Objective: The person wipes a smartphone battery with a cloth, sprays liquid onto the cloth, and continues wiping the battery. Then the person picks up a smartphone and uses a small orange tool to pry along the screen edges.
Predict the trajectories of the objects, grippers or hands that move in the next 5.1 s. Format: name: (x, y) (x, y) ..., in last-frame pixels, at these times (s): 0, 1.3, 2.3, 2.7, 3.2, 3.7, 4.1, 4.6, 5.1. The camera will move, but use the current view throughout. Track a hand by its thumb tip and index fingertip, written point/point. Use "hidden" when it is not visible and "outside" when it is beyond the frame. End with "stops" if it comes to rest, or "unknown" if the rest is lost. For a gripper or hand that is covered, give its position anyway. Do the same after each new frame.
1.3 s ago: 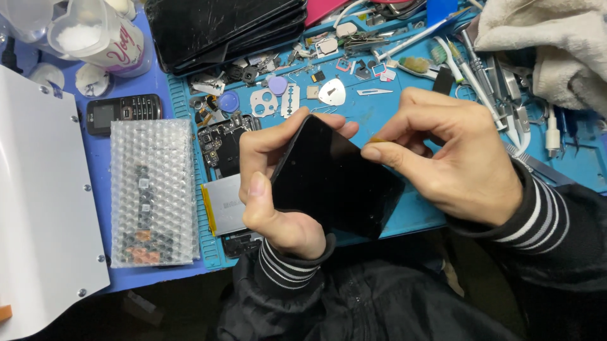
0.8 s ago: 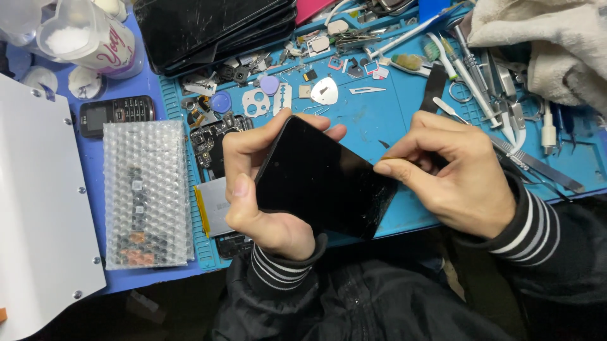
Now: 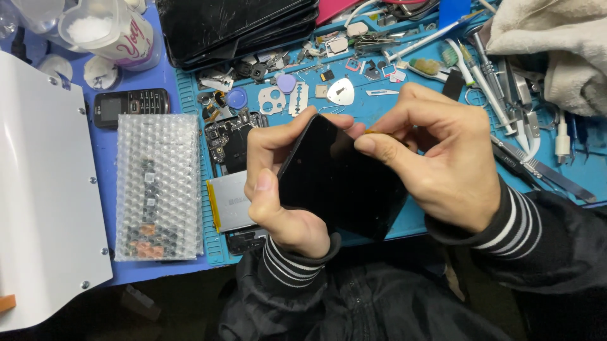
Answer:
small orange pry tool: (368, 132) (377, 139) (393, 157) (399, 163) (392, 156) (377, 141) (406, 168) (414, 181) (409, 173)
right hand: (361, 144)/(369, 146) (370, 150)/(381, 155) (409, 182)/(415, 185) (398, 172)/(407, 176) (387, 165)/(397, 172) (371, 152)/(383, 157) (405, 179)/(409, 185) (414, 190)/(420, 193) (405, 184)/(413, 189)

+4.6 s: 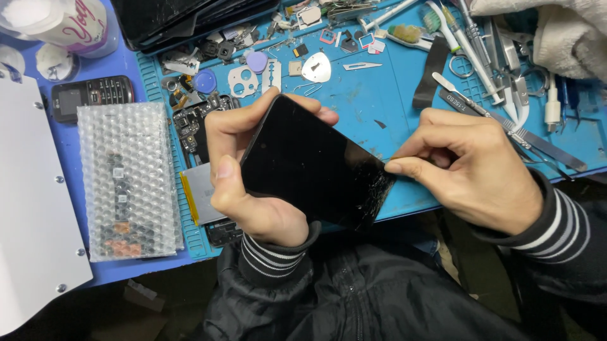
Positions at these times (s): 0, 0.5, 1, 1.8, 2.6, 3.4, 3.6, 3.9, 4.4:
small orange pry tool: (394, 158) (387, 150) (377, 144) (393, 162) (385, 156) (398, 161) stops
left hand: (234, 161)/(275, 100) (225, 159)/(274, 104) (234, 165)/(273, 105) (225, 162)/(270, 106) (221, 159)/(268, 107) (241, 157)/(274, 107) (238, 156)/(275, 107) (238, 163)/(273, 107) (232, 161)/(271, 111)
right hand: (393, 167)/(400, 170) (384, 161)/(392, 167) (373, 156)/(384, 160) (393, 173)/(401, 174) (383, 167)/(389, 171) (398, 173)/(388, 157) (400, 171)/(400, 168) (397, 169)/(398, 168) (393, 169)/(395, 168)

